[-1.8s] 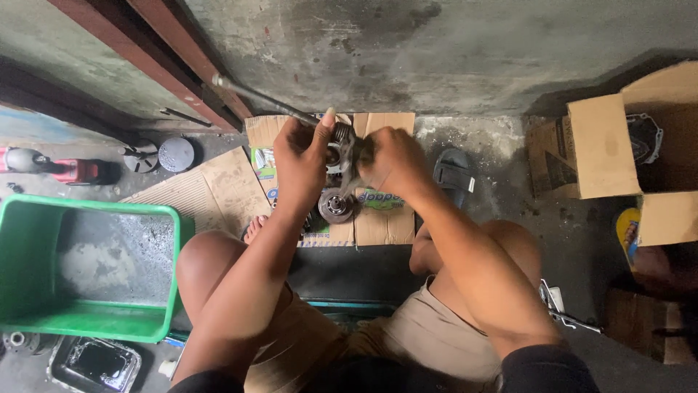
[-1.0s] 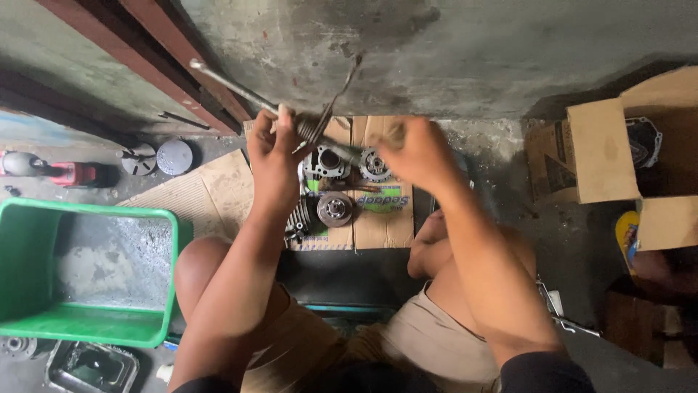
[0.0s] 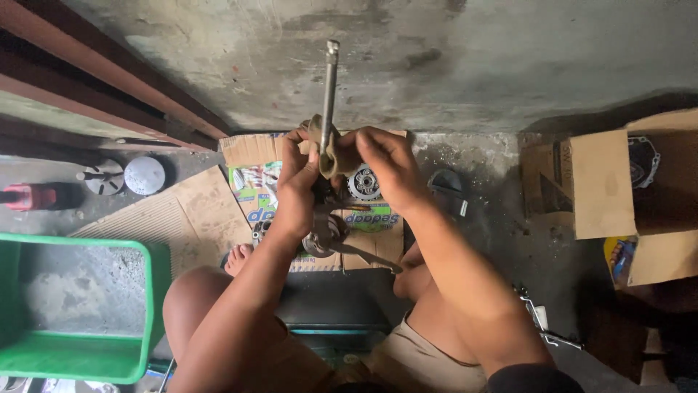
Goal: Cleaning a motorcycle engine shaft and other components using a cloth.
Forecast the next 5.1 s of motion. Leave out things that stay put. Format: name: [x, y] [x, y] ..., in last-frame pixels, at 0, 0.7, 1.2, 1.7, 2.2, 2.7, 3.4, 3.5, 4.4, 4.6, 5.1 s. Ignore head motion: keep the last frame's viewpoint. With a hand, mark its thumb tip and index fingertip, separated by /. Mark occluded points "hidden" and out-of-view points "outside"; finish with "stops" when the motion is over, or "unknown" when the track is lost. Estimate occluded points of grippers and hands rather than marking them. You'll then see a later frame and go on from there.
metal gear shift shaft with spring and lever arm: [326, 133] [343, 152] [351, 142] [367, 172] [358, 164] [358, 158] [332, 152] [331, 151] [340, 165] [338, 164] [334, 173]
small brown cloth rag: [330, 147] [325, 159] [333, 159] [387, 147] [421, 117] [332, 162] [424, 117] [426, 114] [403, 152] [394, 142] [383, 152]
left hand: [314, 150]/[314, 138] [327, 166]/[314, 151] [325, 174]/[345, 183] [345, 177]/[349, 186] [323, 182]/[324, 185] [317, 183]/[311, 176] [279, 175]/[281, 172] [277, 177]/[282, 172] [295, 180]/[290, 175] [299, 181]/[290, 172] [299, 185]/[291, 178]
right hand: [354, 139]/[329, 148] [335, 167]/[333, 158] [332, 166]/[334, 160] [383, 141]/[377, 147] [437, 110]/[425, 108] [347, 173]/[320, 169] [435, 111]/[422, 113] [454, 107]/[430, 91] [399, 126]/[380, 140] [398, 134]/[379, 143] [369, 143]/[398, 178]

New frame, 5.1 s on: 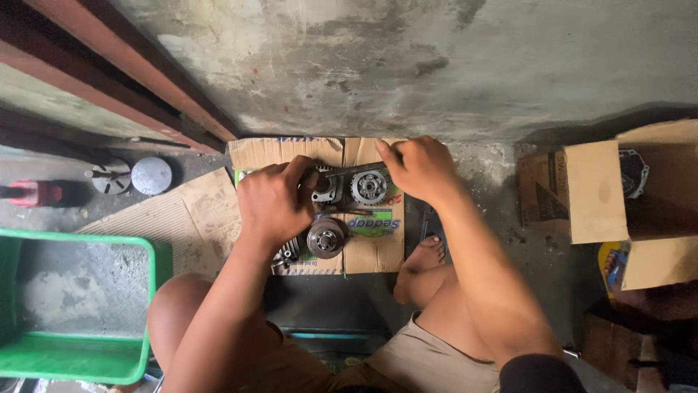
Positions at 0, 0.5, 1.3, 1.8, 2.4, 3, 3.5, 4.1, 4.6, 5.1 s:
metal gear shift shaft with spring and lever arm: [347, 170] [348, 156] [344, 158] [345, 163] [355, 166] [358, 167] [362, 169] [361, 172] [351, 171] [345, 168]
small brown cloth rag: [393, 153] [419, 114] [378, 143] [378, 149] [410, 127] [404, 121] [403, 127] [399, 119] [381, 158] [360, 170]
left hand: [314, 180]/[306, 174] [311, 171]/[301, 168] [314, 170]/[307, 164] [316, 172]/[307, 167] [323, 178]/[313, 173] [325, 179]/[315, 175] [327, 181]/[318, 178] [329, 183]/[319, 178] [325, 179]/[317, 176] [324, 175]/[315, 172]
right hand: [379, 144]/[406, 177] [405, 113]/[424, 88] [369, 156]/[380, 128] [377, 153]/[381, 145] [411, 121]/[415, 131] [400, 129]/[396, 131] [403, 137]/[402, 134] [414, 114]/[407, 123] [369, 168]/[368, 173] [369, 177]/[366, 177]

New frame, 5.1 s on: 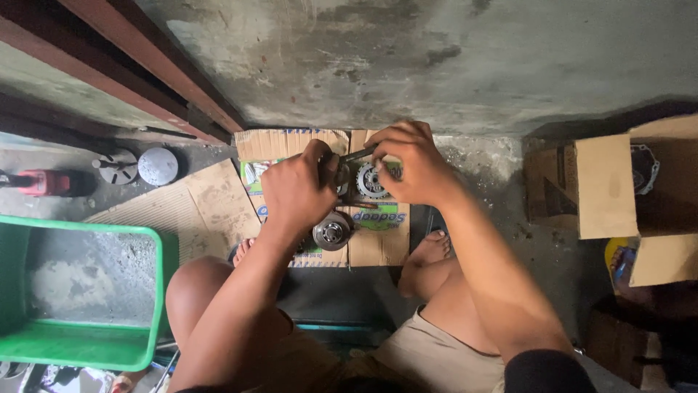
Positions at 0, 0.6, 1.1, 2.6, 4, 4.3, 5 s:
metal gear shift shaft with spring and lever arm: [354, 156] [323, 135] [312, 139] [330, 171] [348, 180] [334, 186] [344, 175]
small brown cloth rag: [369, 159] [349, 171] [337, 169] [355, 171] [329, 180] [374, 153] [325, 180]
left hand: [333, 164]/[324, 160] [289, 152]/[282, 153] [276, 161]/[268, 163] [309, 180]/[298, 179] [325, 188]/[312, 191] [301, 179]/[295, 187] [321, 183]/[320, 199]
right hand: [378, 166]/[375, 166] [367, 185]/[360, 183] [332, 181]/[339, 173] [371, 191]/[368, 185] [335, 179]/[330, 179] [378, 150]/[378, 157] [341, 192]/[339, 187]

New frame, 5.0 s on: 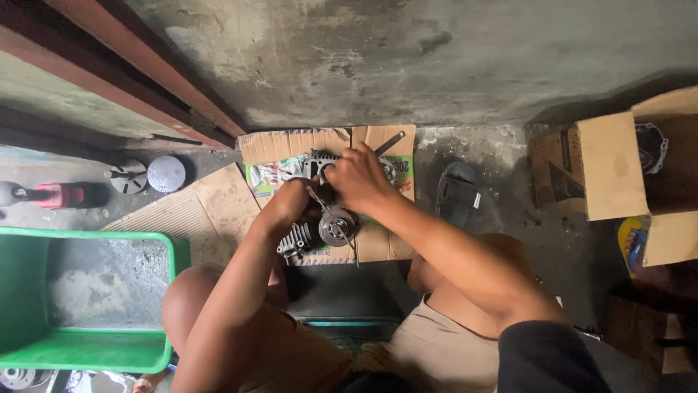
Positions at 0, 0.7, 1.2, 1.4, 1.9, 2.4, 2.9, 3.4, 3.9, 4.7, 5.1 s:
metal gear shift shaft with spring and lever arm: [344, 171] [358, 162] [362, 138] [375, 136] [383, 129] [382, 131] [374, 138] [380, 146] [380, 149] [365, 138] [350, 150]
small brown cloth rag: [325, 177] [363, 161] [442, 95] [442, 106] [407, 101] [404, 90] [392, 92] [416, 76] [422, 79] [346, 152] [337, 161]
left hand: [321, 180]/[322, 197] [357, 171]/[332, 190] [339, 155]/[319, 186] [344, 154]/[325, 190] [360, 148]/[347, 184] [367, 138]/[360, 167] [366, 144]/[369, 165] [362, 156]/[365, 178] [364, 158]/[363, 182] [346, 168]/[349, 183] [330, 162]/[353, 192]
right hand: [342, 188]/[339, 182] [373, 166]/[374, 163] [433, 79]/[432, 93] [467, 85]/[444, 82] [434, 92]/[422, 78] [421, 84]/[409, 68] [394, 94]/[400, 65] [434, 68]/[407, 88] [445, 70]/[417, 89] [352, 147]/[345, 150] [340, 153]/[335, 168]

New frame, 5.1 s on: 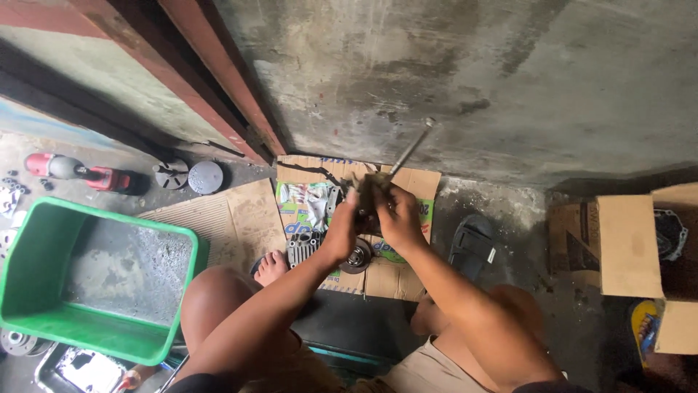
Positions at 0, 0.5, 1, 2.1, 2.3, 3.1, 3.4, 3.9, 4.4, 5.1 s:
metal gear shift shaft with spring and lever arm: [384, 183] [395, 173] [393, 180] [406, 181] [407, 185] [405, 183] [396, 179] [387, 181] [396, 173] [385, 174]
small brown cloth rag: [370, 191] [375, 178] [372, 189] [384, 181] [384, 186] [457, 134] [454, 139] [432, 158] [474, 134] [367, 179]
left hand: [364, 191]/[378, 221] [387, 213]/[362, 198] [352, 169]/[383, 206] [375, 191]/[375, 212] [382, 193]/[392, 215] [372, 189]/[368, 219] [372, 189]/[356, 202] [359, 186]/[342, 197] stops
right hand: [375, 184]/[368, 197] [379, 177]/[379, 198] [379, 180]/[377, 205] [378, 183]/[378, 189] [381, 196]/[377, 189] [465, 126]/[443, 159] [458, 142]/[438, 145] [445, 156]/[448, 175] [483, 136]/[469, 156] [369, 200]/[370, 181]

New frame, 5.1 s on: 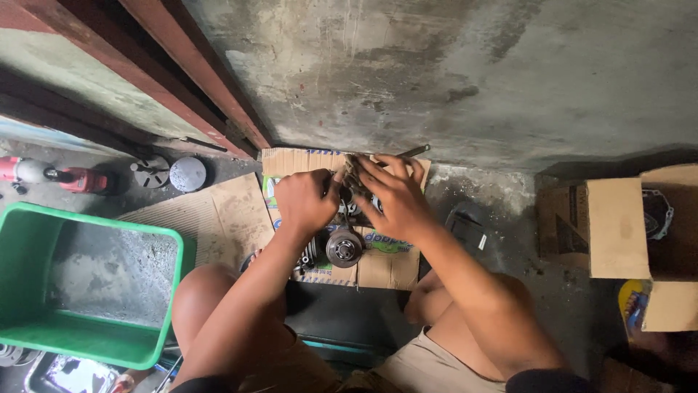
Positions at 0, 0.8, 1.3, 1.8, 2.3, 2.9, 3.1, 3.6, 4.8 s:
metal gear shift shaft with spring and lever arm: [371, 168] [372, 173] [365, 172] [372, 169] [374, 168] [377, 165] [374, 157] [374, 157] [389, 171]
small brown cloth rag: [352, 175] [362, 175] [409, 156] [437, 128] [440, 122] [445, 123] [443, 126] [411, 138] [425, 144]
left hand: [342, 179]/[326, 194] [352, 184]/[339, 197] [339, 179]/[321, 195] [339, 180]/[323, 196] [345, 177]/[333, 195] [346, 177]/[336, 195] [339, 174]/[332, 191] [340, 175]/[334, 192] [358, 185]/[354, 204]
right hand: [356, 196]/[356, 176] [375, 184]/[365, 176] [424, 156]/[418, 148] [443, 137]/[435, 150] [447, 135]/[438, 157] [445, 136]/[429, 149] [449, 135]/[426, 142] [426, 147]/[413, 169] [413, 134]/[416, 136]

